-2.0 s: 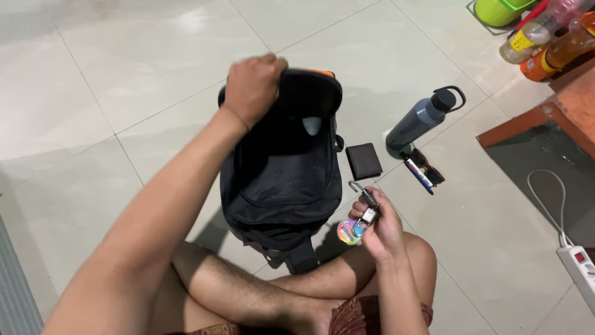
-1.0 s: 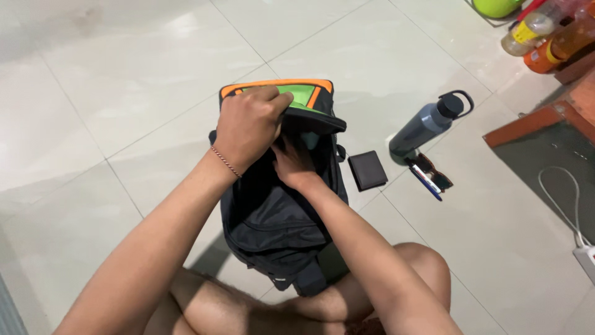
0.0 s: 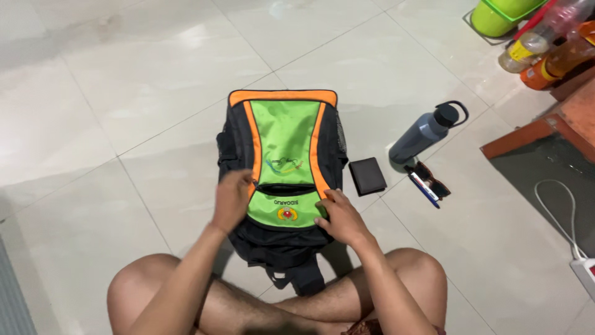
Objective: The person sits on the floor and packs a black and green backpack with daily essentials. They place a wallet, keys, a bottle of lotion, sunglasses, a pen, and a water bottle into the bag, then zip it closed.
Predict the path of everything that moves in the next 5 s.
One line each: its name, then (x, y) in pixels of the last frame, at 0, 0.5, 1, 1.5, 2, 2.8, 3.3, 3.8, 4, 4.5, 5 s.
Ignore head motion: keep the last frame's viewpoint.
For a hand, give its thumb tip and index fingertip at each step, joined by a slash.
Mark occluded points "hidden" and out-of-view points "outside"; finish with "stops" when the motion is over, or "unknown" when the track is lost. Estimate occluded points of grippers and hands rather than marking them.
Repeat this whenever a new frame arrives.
black, green and orange backpack: (283, 181) (289, 186) (290, 182) (288, 173) (288, 171) (276, 179) (274, 172) (273, 174) (272, 174) (276, 171) (276, 171)
dark leather wallet: (367, 176) (367, 176) (367, 176) (367, 176) (367, 176) (367, 176) (367, 176) (367, 176) (358, 168) (359, 189) (337, 219)
left hand: (245, 184)/(254, 177) (246, 169)/(243, 167) (236, 195)/(237, 193) (260, 224)/(256, 223) (266, 199)/(259, 212) (282, 202)/(264, 201) (316, 215)/(312, 214) (316, 226)/(310, 223) (316, 227)/(309, 220) (306, 189)/(325, 195) (344, 241)/(307, 177)
right hand: (316, 221)/(320, 205) (325, 222)/(323, 207) (300, 215)/(307, 211) (262, 216)/(266, 221) (263, 214)/(266, 211) (339, 202)/(343, 201) (345, 183)/(347, 184) (337, 156)/(345, 152) (355, 177)/(379, 172) (363, 192)/(362, 177) (341, 210)/(347, 201)

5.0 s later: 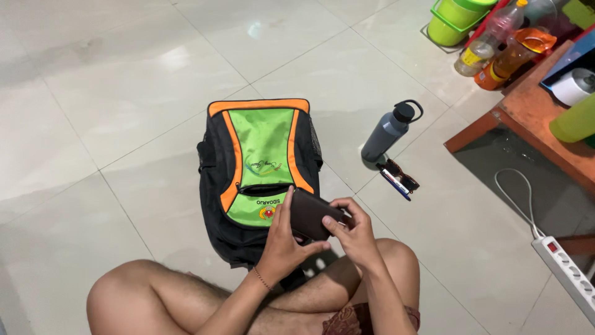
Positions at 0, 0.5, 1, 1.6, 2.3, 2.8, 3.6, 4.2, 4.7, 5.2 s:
black, green and orange backpack: (260, 184) (260, 184) (260, 184) (260, 184) (260, 184) (260, 184) (249, 184) stops
dark leather wallet: (314, 215) (300, 229) (297, 235) (295, 234) (307, 214) (313, 210) hidden hidden hidden hidden
left hand: (328, 248)/(290, 188) (317, 245)/(286, 196) (317, 257)/(294, 199) (321, 268)/(294, 192) (299, 239)/(308, 210) (264, 198)/(267, 188) (249, 188)/(260, 179) (243, 200)/(257, 185) (246, 204)/(258, 191) (245, 213)/(258, 200)
right hand: (325, 219)/(329, 210) (322, 229)/(319, 225) (316, 245)/(314, 225) (312, 246)/(307, 225) (326, 221)/(333, 201) (327, 212)/(331, 201) (261, 180)/(260, 175) (252, 157)/(246, 154) (275, 230)/(274, 219) (407, 194)/(415, 186)

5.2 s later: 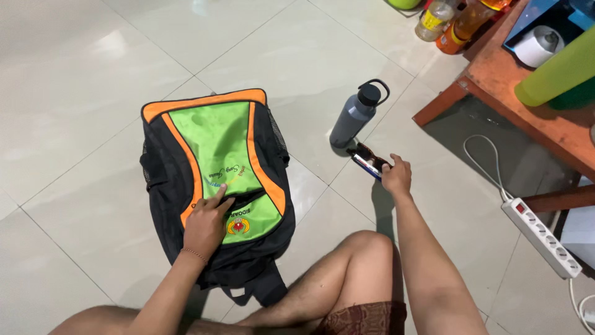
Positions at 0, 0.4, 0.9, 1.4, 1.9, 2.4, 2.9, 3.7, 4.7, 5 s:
black, green and orange backpack: (218, 186) (222, 188) (216, 198) (216, 198) (216, 198) (216, 198) (216, 198) (216, 198) (220, 204) (217, 207)
tortoiseshell sunglasses: (372, 157) (382, 154) (305, 218) (286, 245) (287, 232) (292, 235) (298, 222) (285, 222) (243, 237) (235, 221)
left hand: (219, 217)/(232, 200) (224, 219)/(233, 204) (274, 220)/(284, 201) (269, 250)/(265, 235) (249, 210)/(249, 203) (250, 206)/(252, 204) (252, 203)/(253, 193) (251, 207)/(251, 198) (221, 207)/(216, 193) (218, 201)/(218, 193)
right hand: (386, 165)/(393, 155) (391, 164)/(393, 164) (332, 197)/(327, 200) (319, 202)/(314, 205) (334, 209)/(326, 187) (336, 213)/(339, 206) (343, 204)/(346, 184) (318, 206)/(323, 192) (268, 234)/(272, 230) (249, 213)/(251, 205)

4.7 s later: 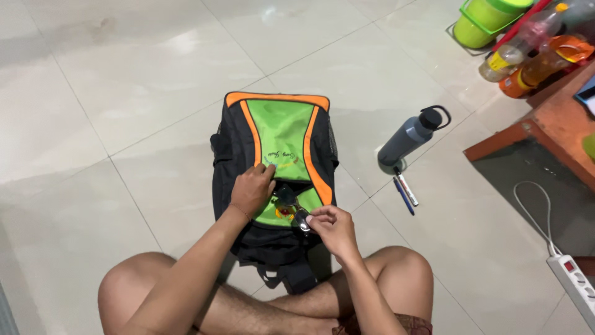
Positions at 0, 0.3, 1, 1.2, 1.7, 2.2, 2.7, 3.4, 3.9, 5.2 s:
tortoiseshell sunglasses: (294, 208) (289, 194) hidden hidden hidden hidden hidden hidden hidden hidden
white marker with black cap: (406, 187) (406, 187) (406, 187) (406, 187) (406, 187) (403, 189) (410, 177) (332, 198) (331, 212) (371, 191)
left hand: (273, 183)/(273, 169) (275, 175)/(276, 167) (274, 182)/(275, 173) (274, 182)/(275, 173) (278, 188)/(279, 183) (269, 190)/(269, 191) (271, 193)/(272, 187) (297, 191)/(300, 181) (310, 201)/(302, 203) (262, 169)/(273, 196)
right hand: (310, 217)/(313, 215) (296, 195)/(298, 189) (267, 160)/(263, 157) (269, 155)/(265, 153) (306, 222)/(303, 214) (411, 203)/(414, 202) (416, 197)/(417, 192) (363, 191)/(355, 202) (345, 208)/(335, 209) (390, 195)/(368, 200)

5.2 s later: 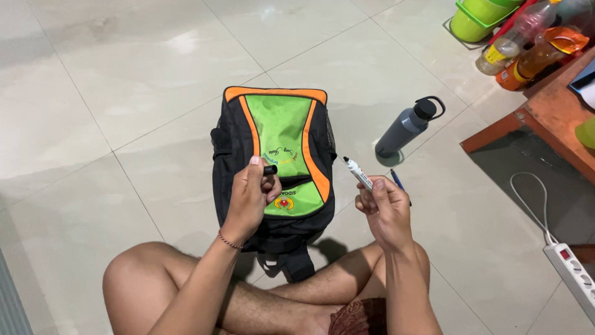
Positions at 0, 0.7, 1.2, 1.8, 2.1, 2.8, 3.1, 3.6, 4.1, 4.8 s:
white marker with black cap: (360, 175) (330, 191) (325, 194) (307, 207) (288, 201) hidden hidden hidden hidden hidden
blue pen: (398, 183) (398, 183) (398, 183) (398, 183) (398, 183) (398, 183) (398, 183) (391, 189) (386, 194) (347, 184)
left hand: (255, 158)/(267, 185) (294, 180)/(292, 179) (300, 193)/(299, 185) (281, 193)/(271, 169) (268, 186)/(272, 176) (270, 187)/(273, 176) (267, 188)/(270, 179) (270, 192)/(271, 193) (274, 193)/(271, 189) (278, 180)/(271, 180)
right hand: (380, 181)/(360, 188) (346, 194)/(343, 190) (340, 197)/(337, 195) (322, 219)/(318, 215) (293, 212)/(300, 205) (266, 189)/(268, 189) (264, 194)/(264, 192) (377, 187)/(378, 184) (389, 206)/(395, 202) (351, 202)/(349, 185)

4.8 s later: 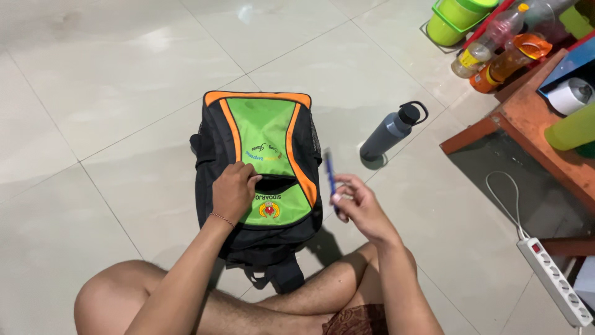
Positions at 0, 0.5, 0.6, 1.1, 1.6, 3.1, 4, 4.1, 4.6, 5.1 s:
black, green and orange backpack: (258, 179) (252, 181) (251, 182) (251, 180) (254, 178) (254, 180) (253, 173) (255, 170) (241, 166) (241, 158)
blue pen: (331, 181) (259, 199) hidden hidden hidden hidden hidden hidden hidden hidden
left hand: (259, 177)/(252, 177) (256, 176)/(251, 177) (256, 178)/(251, 178) (247, 187)/(243, 183) (238, 190)/(234, 191) (225, 187)/(207, 180) (226, 207)/(192, 219) (228, 210)/(202, 219) (181, 175)/(162, 174) (218, 76)/(187, 46)
right hand: (333, 198)/(332, 180) (261, 188)/(259, 191) (259, 182)/(257, 188) (258, 187)/(254, 185) (243, 199)/(243, 184) (243, 192)/(249, 192) (292, 187)/(313, 178) (294, 185)/(314, 181) (286, 184)/(277, 184) (243, 195)/(220, 197)

